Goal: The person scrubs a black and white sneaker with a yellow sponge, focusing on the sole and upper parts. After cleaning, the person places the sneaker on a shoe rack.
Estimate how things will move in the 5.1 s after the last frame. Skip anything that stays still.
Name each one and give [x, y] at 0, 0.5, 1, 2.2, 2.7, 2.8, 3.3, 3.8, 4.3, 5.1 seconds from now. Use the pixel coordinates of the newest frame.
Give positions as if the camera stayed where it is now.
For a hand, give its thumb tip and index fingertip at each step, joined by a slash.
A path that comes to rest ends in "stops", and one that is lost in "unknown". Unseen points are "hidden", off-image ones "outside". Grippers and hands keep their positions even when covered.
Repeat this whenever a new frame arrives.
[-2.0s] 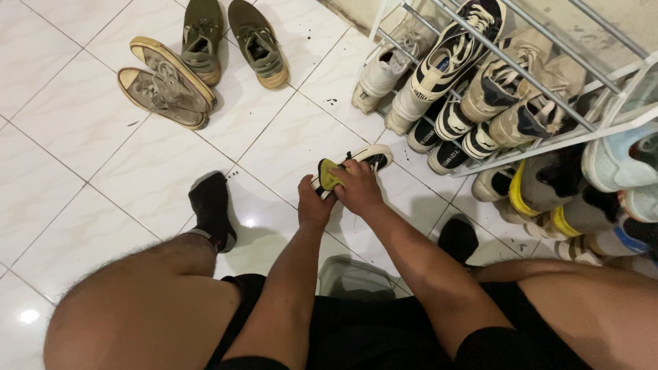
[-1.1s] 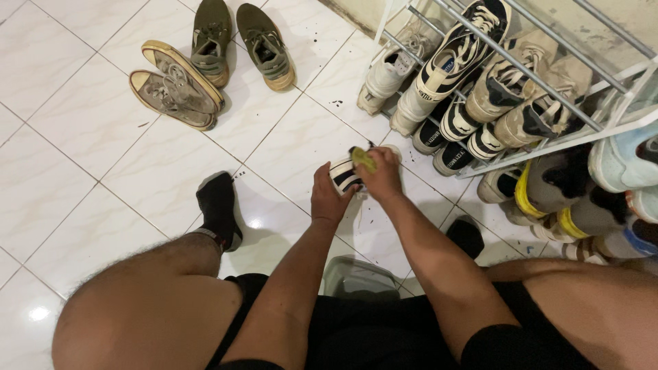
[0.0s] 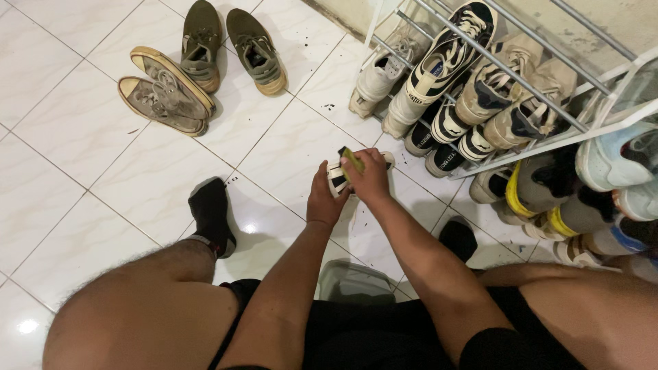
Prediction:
black and white sneaker: [359, 172] [363, 175] [360, 177] [359, 183] [355, 187] stops
yellow and black sponge: [351, 159] [376, 157] [365, 165] [349, 177] [352, 180] [354, 182] [346, 181] [334, 186] [372, 177] [356, 181]
left hand: [352, 189]/[324, 162] [353, 191]/[329, 162] [355, 189]/[323, 164] [357, 202]/[333, 176] [348, 209]/[326, 181] [348, 212]/[327, 182] [347, 210]/[326, 184] [344, 211]/[323, 185] [344, 217]/[326, 188] [347, 217]/[324, 187]
right hand: [343, 161]/[352, 160] [369, 155]/[378, 157] [357, 162]/[370, 164] [360, 166]/[348, 149] [347, 172]/[356, 156] [351, 174]/[363, 161] [342, 184]/[343, 172] [334, 192]/[333, 181] [361, 176]/[370, 167] [352, 185]/[352, 175]

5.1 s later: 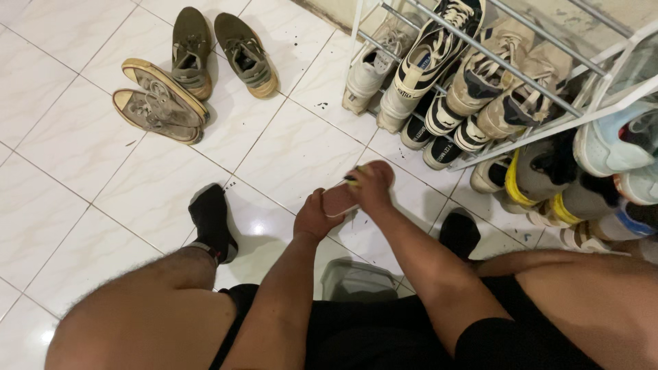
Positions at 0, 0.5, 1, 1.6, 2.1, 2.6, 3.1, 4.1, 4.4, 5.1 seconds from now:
yellow and black sponge: [353, 180] [338, 186] [338, 187] [349, 185] [362, 178] [359, 176] [366, 174] [351, 180] [347, 184] [350, 193]
right hand: [349, 184]/[348, 175] [338, 198]/[333, 185] [338, 198]/[333, 187] [345, 196]/[341, 184] [359, 187]/[359, 167] [352, 189]/[368, 167] [365, 184]/[368, 169] [344, 192]/[346, 172] [341, 187]/[344, 185] [348, 195]/[351, 189]

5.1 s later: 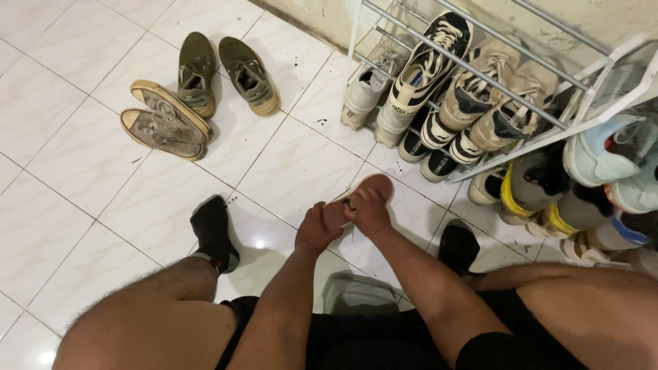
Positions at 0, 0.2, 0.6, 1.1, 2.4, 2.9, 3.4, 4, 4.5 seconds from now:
yellow and black sponge: [349, 205] [369, 194] [348, 183] [353, 201] [344, 201] [378, 186] [366, 192] [354, 203] [359, 186]
right hand: [346, 207]/[350, 201] [365, 197]/[371, 190] [343, 184]/[356, 178] [351, 200]/[358, 189] [342, 214]/[339, 201] [375, 187]/[378, 175] [366, 200]/[365, 184] [352, 210]/[350, 192] [362, 189]/[368, 173]

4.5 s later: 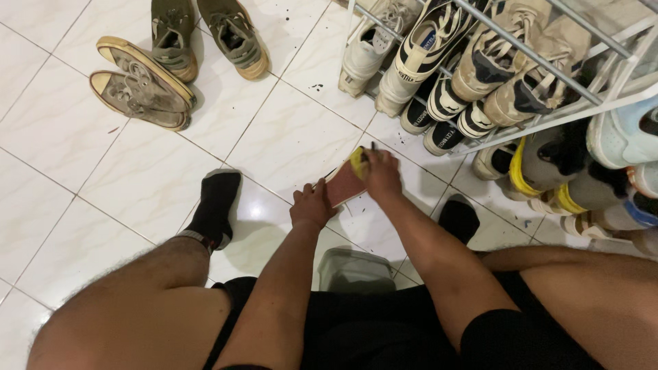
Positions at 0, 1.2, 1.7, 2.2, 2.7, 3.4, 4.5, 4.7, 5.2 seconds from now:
yellow and black sponge: [361, 161] [343, 173] [362, 168] [370, 164] [366, 156] [364, 157] [346, 171] [370, 155] [370, 160]
left hand: [339, 211]/[322, 179] [329, 208]/[305, 188] [325, 204]/[298, 177] [331, 197]/[299, 176] [330, 199]/[300, 176] [332, 199]/[305, 168] [330, 201]/[304, 171] [328, 202]/[309, 182] [321, 201]/[307, 190]
right hand: [363, 165]/[370, 147] [344, 183]/[340, 167] [358, 186]/[354, 169] [368, 168]/[369, 151] [363, 162]/[364, 147] [357, 169]/[357, 152] [344, 182]/[343, 165] [365, 163]/[369, 144] [365, 165]/[369, 148]

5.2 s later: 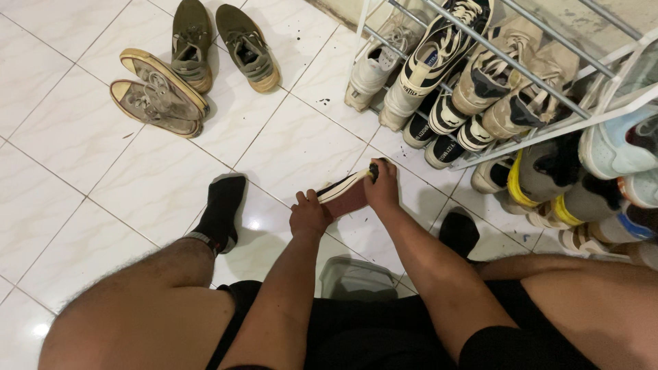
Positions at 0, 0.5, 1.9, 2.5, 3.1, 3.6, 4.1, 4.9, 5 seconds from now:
yellow and black sponge: [373, 172] [369, 175] [345, 174] [376, 163] [366, 165] [364, 172] [346, 172] [329, 172] [331, 176]
left hand: [325, 209]/[312, 199] [337, 219]/[316, 202] [327, 212]/[317, 199] [334, 204]/[313, 184] [344, 199]/[326, 174] [345, 197]/[303, 172] [345, 198]/[305, 172] [339, 197]/[306, 172] [337, 197]/[305, 171]
right hand: [368, 176]/[373, 160] [363, 182]/[366, 163] [341, 198]/[335, 174] [368, 181]/[369, 157] [363, 181]/[362, 159] [362, 181]/[366, 160] [344, 183]/[349, 157] [326, 187]/[327, 162] [332, 198]/[330, 169]

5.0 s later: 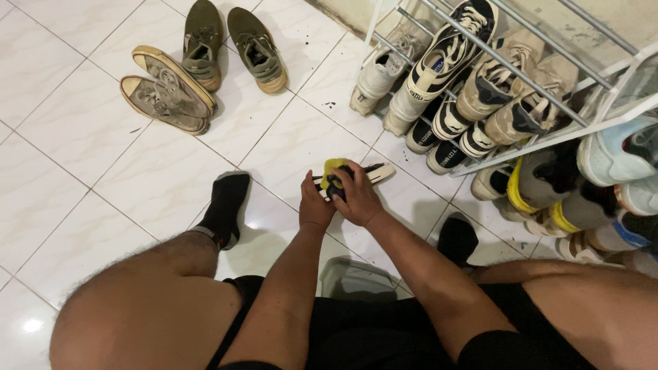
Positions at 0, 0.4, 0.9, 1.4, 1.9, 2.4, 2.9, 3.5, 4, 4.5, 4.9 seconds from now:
yellow and black sponge: [335, 175] [366, 172] [346, 174] [358, 165] [378, 165] [345, 168] [357, 166] [375, 164] [362, 165] [336, 171] [381, 164]
left hand: [339, 197]/[309, 170] [346, 198]/[310, 169] [346, 195]/[313, 166] [356, 193]/[321, 161] [355, 194]/[317, 164] [348, 192]/[311, 165] [348, 194]/[312, 165] [351, 196]/[315, 165] [346, 197]/[311, 169] [344, 197]/[311, 167] [348, 204]/[317, 168]
right hand: [335, 196]/[335, 168] [366, 184]/[375, 166] [339, 186]/[348, 166] [352, 169]/[358, 157] [369, 168]/[379, 156] [340, 173]/[345, 161] [351, 171]/[357, 160] [370, 166]/[377, 156] [357, 170]/[364, 159] [332, 177]/[337, 164] [375, 166]/[384, 158]

